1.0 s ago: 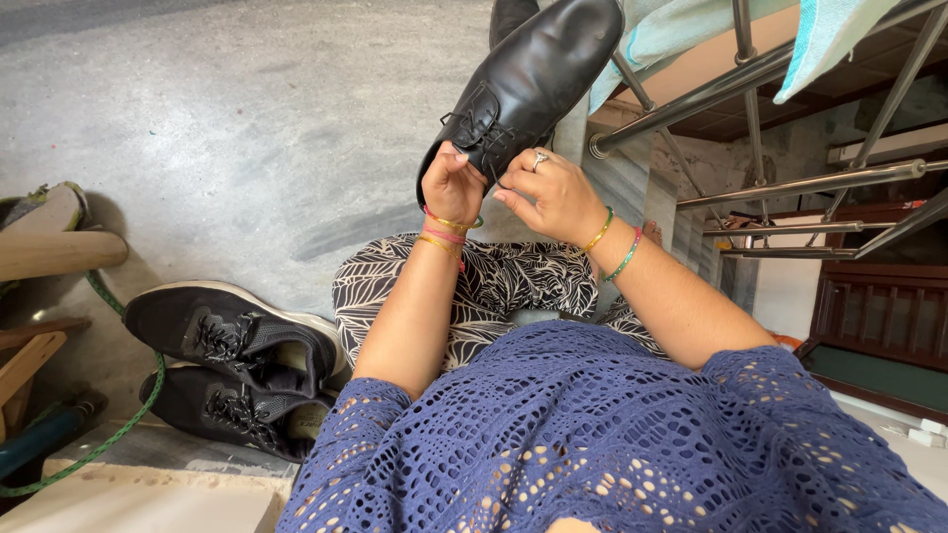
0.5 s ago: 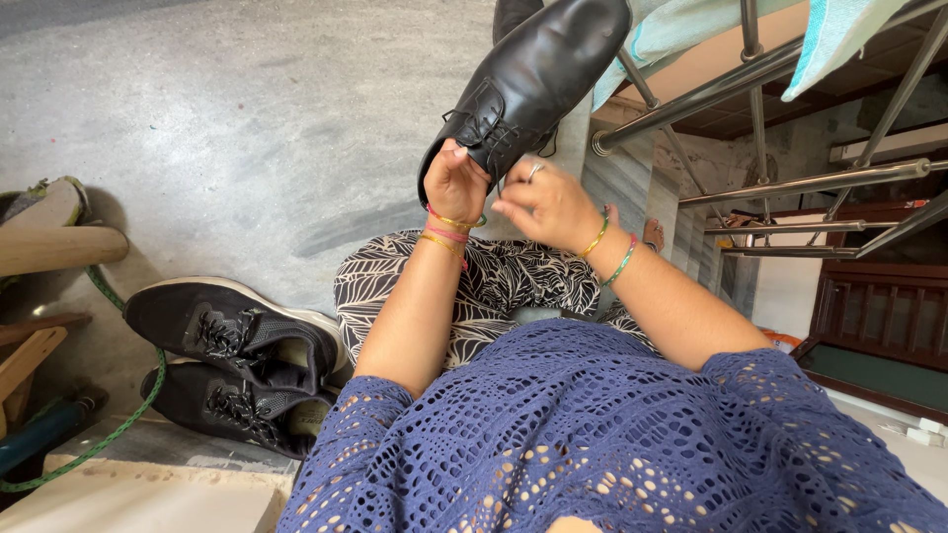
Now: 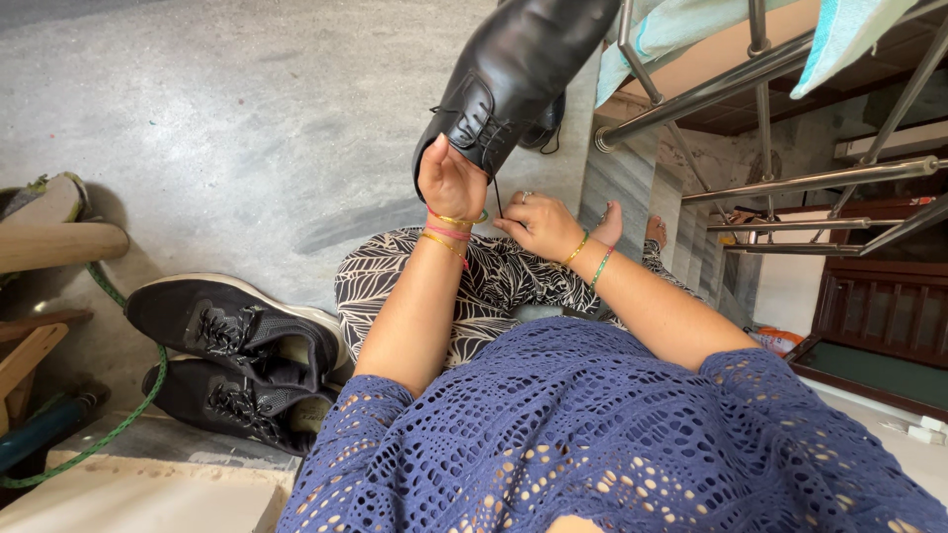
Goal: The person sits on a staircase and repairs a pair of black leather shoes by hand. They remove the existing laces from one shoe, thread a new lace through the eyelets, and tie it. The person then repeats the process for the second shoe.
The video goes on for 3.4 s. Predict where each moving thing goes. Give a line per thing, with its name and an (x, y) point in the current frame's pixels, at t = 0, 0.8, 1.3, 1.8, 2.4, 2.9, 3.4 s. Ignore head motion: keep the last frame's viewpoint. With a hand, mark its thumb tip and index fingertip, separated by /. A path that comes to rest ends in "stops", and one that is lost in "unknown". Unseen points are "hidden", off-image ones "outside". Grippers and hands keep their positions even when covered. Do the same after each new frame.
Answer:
black leather dress shoe: (511, 77) (483, 75) (485, 80) (492, 83) stops
left hand: (440, 138)/(463, 98) (423, 129)/(445, 96) (437, 135)/(452, 98) (457, 148)/(472, 110) (479, 156)/(483, 114) (480, 149)/(485, 130) (473, 150)/(479, 141)
right hand: (498, 226)/(506, 224) (540, 238)/(543, 235) (539, 158)/(538, 151) (495, 154)/(502, 149) (505, 158)/(514, 146) (510, 168)/(516, 157) (511, 173)/(524, 171)

